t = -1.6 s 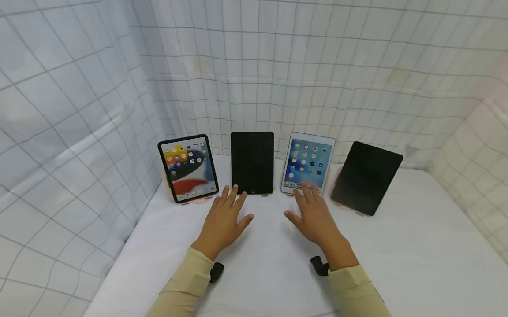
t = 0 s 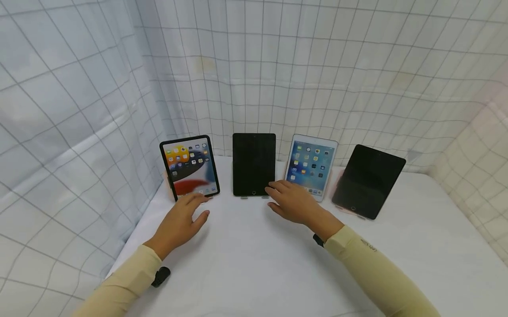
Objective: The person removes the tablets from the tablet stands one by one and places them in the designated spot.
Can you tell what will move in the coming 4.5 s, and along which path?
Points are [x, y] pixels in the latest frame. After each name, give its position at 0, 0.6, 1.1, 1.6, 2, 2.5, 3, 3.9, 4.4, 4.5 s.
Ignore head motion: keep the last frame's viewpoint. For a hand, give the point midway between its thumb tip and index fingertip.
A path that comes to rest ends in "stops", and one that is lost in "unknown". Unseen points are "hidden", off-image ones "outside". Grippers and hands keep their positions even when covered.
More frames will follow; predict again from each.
left hand: [201, 206] [189, 198] [176, 186] [166, 177] [163, 170] [157, 163] stops
right hand: [259, 198] [243, 200] [237, 193] [231, 186] [225, 177] [219, 170] [210, 164] [206, 155] stops

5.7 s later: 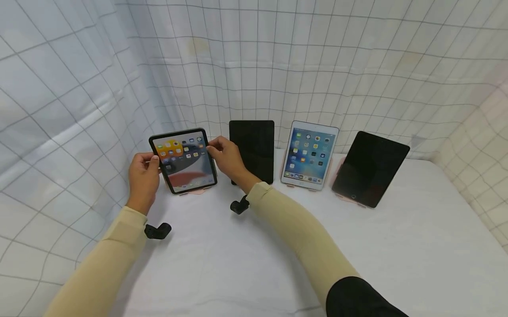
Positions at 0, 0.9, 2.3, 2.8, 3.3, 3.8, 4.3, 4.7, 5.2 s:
black-framed tablet with lit screen: [184, 161] [184, 164] [191, 190] [191, 197] [189, 204] [185, 214] [183, 222] [181, 228] [181, 233]
left hand: [150, 155] [148, 154] [154, 176] [155, 181] [157, 187] [155, 194] [153, 201] [152, 208] [153, 214]
right hand: [200, 147] [202, 150] [211, 170] [211, 178] [209, 185] [207, 193] [205, 202] [204, 208] [204, 215]

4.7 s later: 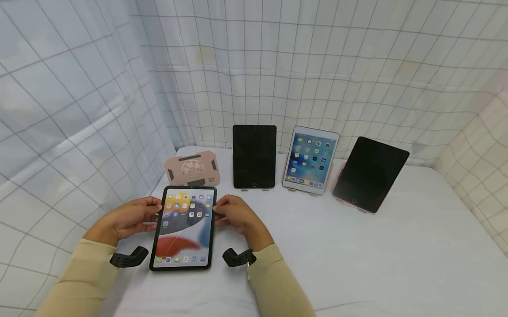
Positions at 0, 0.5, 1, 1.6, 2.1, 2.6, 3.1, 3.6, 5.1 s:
black-framed tablet with lit screen: [185, 227] [184, 232] [181, 236] [177, 240] [176, 242] stops
left hand: [157, 207] [158, 213] [156, 216] [152, 219] [152, 222] [151, 224] [152, 224] [153, 224] [189, 191]
right hand: [207, 208] [207, 215] [204, 218] [200, 224] [201, 226] [201, 227] [201, 226] [201, 226] [239, 195]

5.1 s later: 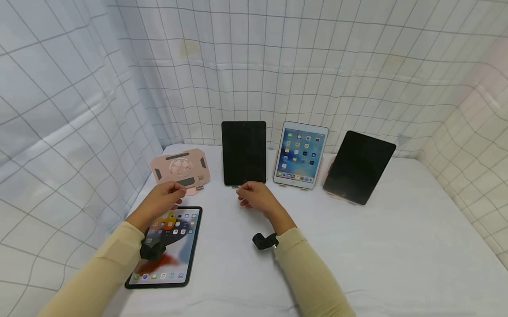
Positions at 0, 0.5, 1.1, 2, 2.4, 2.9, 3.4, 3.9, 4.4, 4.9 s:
black tablet with dark screen: [245, 153] [245, 153] [245, 153] [245, 153] [245, 153] [243, 154] [244, 154] [245, 154] [245, 155] [244, 164]
left hand: [179, 191] [189, 187] [204, 176] [211, 151] [210, 140] [214, 140] [214, 140] [214, 141] [214, 140] [211, 148]
right hand: [230, 193] [242, 182] [256, 168] [259, 144] [260, 137] [258, 138] [259, 138] [260, 139] [261, 140] [262, 147]

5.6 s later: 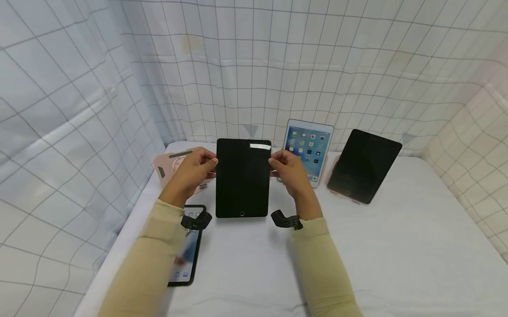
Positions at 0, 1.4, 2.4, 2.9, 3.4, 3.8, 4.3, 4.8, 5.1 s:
black tablet with dark screen: [243, 178] [234, 205] [228, 219] [227, 229] [226, 237] [226, 240] stops
left hand: [209, 160] [200, 185] [197, 198] [197, 206] [196, 215] [196, 217] stops
right hand: [262, 159] [254, 182] [248, 197] [247, 206] [245, 214] stops

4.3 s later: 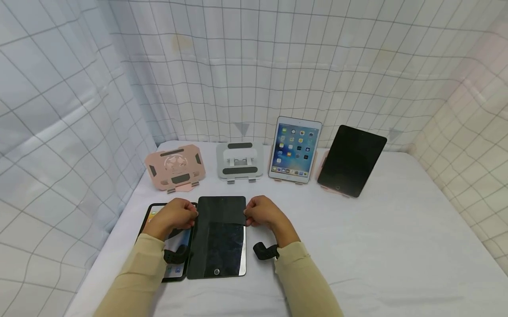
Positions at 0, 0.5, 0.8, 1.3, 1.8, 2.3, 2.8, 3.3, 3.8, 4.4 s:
left hand: [188, 215] [189, 216] [188, 216] [188, 216] [195, 211] [228, 187] [243, 171] [257, 156] [264, 140] [266, 133]
right hand: [237, 213] [237, 213] [238, 214] [238, 214] [239, 207] [265, 188] [293, 173] [311, 163] [311, 151] [312, 139]

